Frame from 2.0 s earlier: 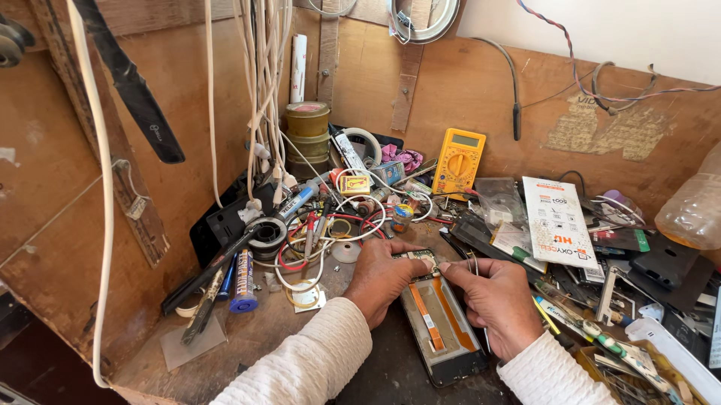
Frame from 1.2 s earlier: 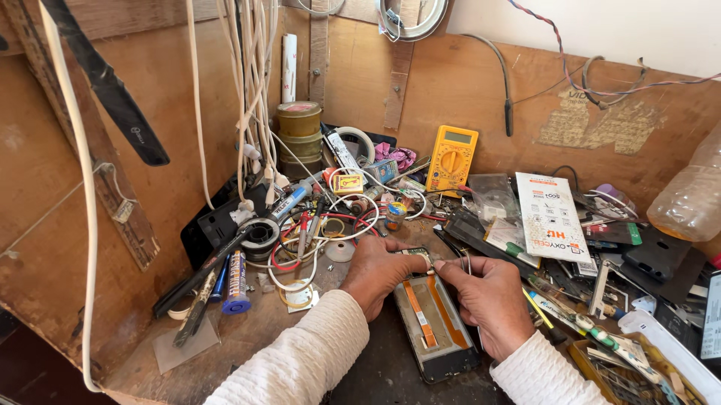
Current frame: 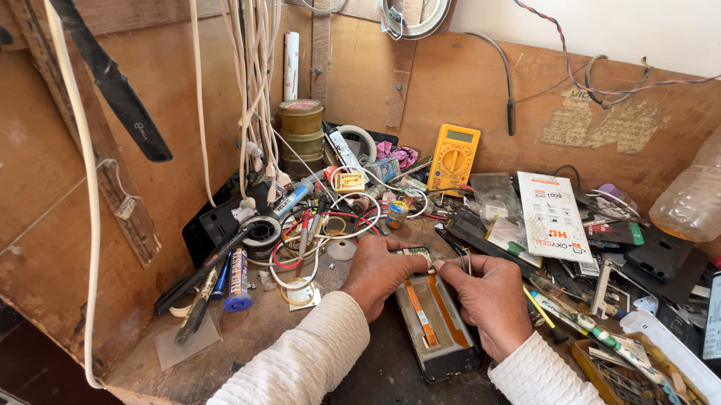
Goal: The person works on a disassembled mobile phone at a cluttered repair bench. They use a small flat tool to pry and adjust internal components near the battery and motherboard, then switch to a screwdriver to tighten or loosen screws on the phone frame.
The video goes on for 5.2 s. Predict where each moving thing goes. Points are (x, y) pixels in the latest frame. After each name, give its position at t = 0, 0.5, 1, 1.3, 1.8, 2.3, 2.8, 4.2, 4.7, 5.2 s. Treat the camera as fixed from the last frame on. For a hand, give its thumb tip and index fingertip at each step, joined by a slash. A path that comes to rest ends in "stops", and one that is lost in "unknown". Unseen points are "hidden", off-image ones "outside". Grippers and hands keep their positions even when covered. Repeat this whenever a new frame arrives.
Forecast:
opened phone with orange flex cables: (435, 316) (437, 318) (436, 318) (436, 320) (438, 322) (435, 320) (436, 324) (451, 330) (466, 335) (454, 336)
thin silver metal pry tool: (472, 290) (477, 292) (477, 294) (477, 296) (481, 298) (477, 297) (479, 296) (495, 304) (515, 311) (499, 313)
left hand: (427, 264)/(401, 245) (430, 265)/(410, 250) (429, 263)/(409, 250) (429, 265)/(407, 251) (435, 267)/(419, 257) (430, 266)/(410, 251) (430, 267)/(410, 253) (444, 272)/(427, 258) (462, 277)/(441, 261) (449, 279)/(427, 261)
right hand: (440, 262)/(441, 273) (444, 263)/(445, 273) (444, 264)/(445, 275) (445, 266)/(446, 277) (448, 269)/(451, 280) (443, 267)/(444, 278) (443, 268)/(444, 278) (459, 272)/(458, 284) (480, 278)/(477, 291) (465, 280)/(465, 290)

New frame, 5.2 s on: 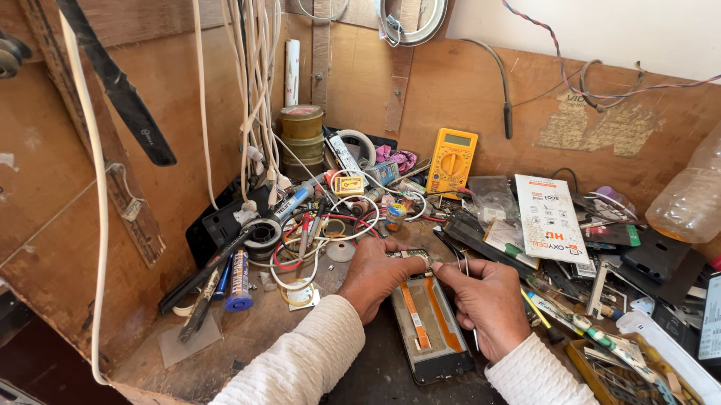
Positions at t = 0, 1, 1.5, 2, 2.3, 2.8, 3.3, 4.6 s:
opened phone with orange flex cables: (429, 317) (436, 330) (439, 335) (438, 322) (444, 303) (454, 284) (434, 286) (428, 288)
thin silver metal pry tool: (470, 295) (492, 312) (585, 266) hidden hidden hidden hidden (556, 271)
black tweezers: (449, 245) (449, 245) (449, 245) (449, 245) (471, 249) (514, 241) (508, 246) (487, 259)
left hand: (425, 264)/(407, 250) (434, 274)/(410, 257) (438, 277)/(418, 262) (436, 269)/(419, 256) (442, 250)/(428, 242) (452, 231)/(434, 224) (427, 238)/(411, 229) (419, 236)/(409, 230)
right hand: (439, 265)/(440, 275) (463, 274)/(460, 284) (566, 267)/(552, 254) (547, 275)/(557, 266) (490, 256)/(503, 254) (516, 201)/(519, 201) (475, 222)/(474, 223) (453, 244)/(451, 240)

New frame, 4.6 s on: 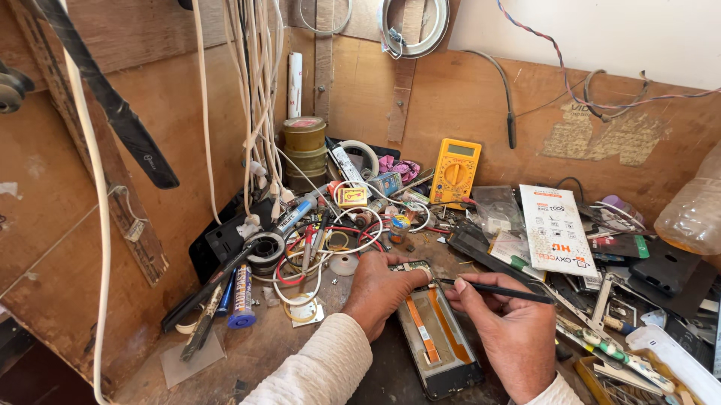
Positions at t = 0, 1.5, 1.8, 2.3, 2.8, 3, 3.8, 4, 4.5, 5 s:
opened phone with orange flex cables: (436, 331) (432, 337) (432, 338) (433, 340) (435, 342) (437, 343) (443, 347) (439, 349) (432, 343) (419, 338)
black tweezers: (496, 289) (481, 312) (482, 315) (486, 322) (492, 331) (498, 334) (516, 349) (559, 372) (457, 289) (409, 278)
left hand: (427, 276)/(415, 266) (423, 282)/(412, 271) (423, 283)/(409, 269) (425, 286)/(413, 273) (426, 288)/(410, 274) (428, 290)/(410, 274) (434, 292)/(422, 280) (431, 294)/(420, 281) (424, 288)/(415, 279) (410, 286)/(403, 276)
right hand: (462, 288)/(459, 281) (457, 292)/(455, 287) (457, 293)/(454, 288) (457, 294)/(456, 289) (460, 297)/(457, 291) (461, 298)/(458, 294) (463, 305)/(465, 296) (491, 291)/(483, 289) (447, 284)/(449, 293) (424, 284)/(424, 291)

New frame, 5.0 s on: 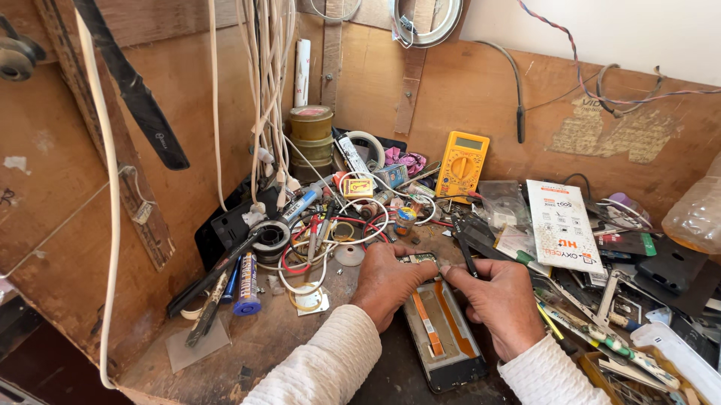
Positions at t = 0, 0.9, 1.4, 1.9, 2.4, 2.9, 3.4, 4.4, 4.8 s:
black tweezers: (465, 250) (462, 257) (459, 259) (512, 251) (547, 272) hidden hidden hidden hidden
left hand: (435, 270)/(425, 261) (434, 274)/(422, 267) (436, 270)/(424, 262) (423, 267)/(419, 266) (427, 256)/(424, 255) (428, 257)/(425, 257) (429, 257)/(425, 255) (429, 257)/(424, 256) (438, 263)/(419, 253)
right hand: (447, 269)/(446, 277) (444, 277)/(441, 281) (445, 274)/(444, 283) (506, 271)/(497, 280) (555, 289)/(566, 284) (471, 300)/(477, 305) (449, 287)/(457, 305) (452, 271)/(452, 284) (449, 271)/(450, 285)

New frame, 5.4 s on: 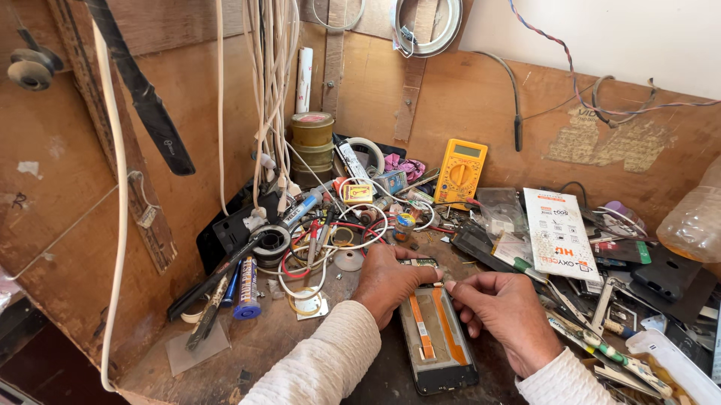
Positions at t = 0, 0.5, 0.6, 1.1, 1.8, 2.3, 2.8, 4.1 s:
right hand: (452, 286)/(452, 299) (453, 287)/(451, 298) (453, 288)/(453, 299) (456, 295)/(454, 306) (444, 291)/(456, 309) (452, 317)/(473, 338) (459, 346)/(488, 366) (451, 305)/(464, 324)

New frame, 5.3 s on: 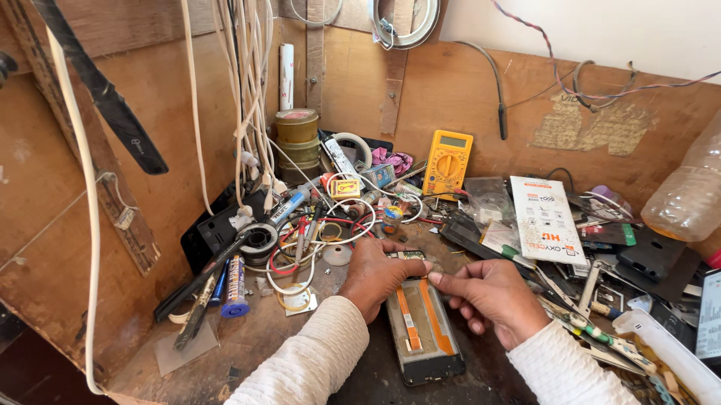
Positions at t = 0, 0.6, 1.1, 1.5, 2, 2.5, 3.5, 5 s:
left hand: (426, 268)/(404, 250) (428, 269)/(405, 251) (427, 270)/(409, 252) (428, 270)/(415, 257) (428, 270)/(415, 258) (429, 271)/(416, 258) (429, 271)/(414, 256) (429, 269)/(427, 261)
right hand: (434, 277)/(452, 293) (442, 278)/(445, 291) (440, 279)/(443, 291) (445, 291)/(447, 307) (444, 298)/(449, 322) (451, 318)/(462, 345) (458, 348)/(477, 373) (529, 319)/(542, 323)

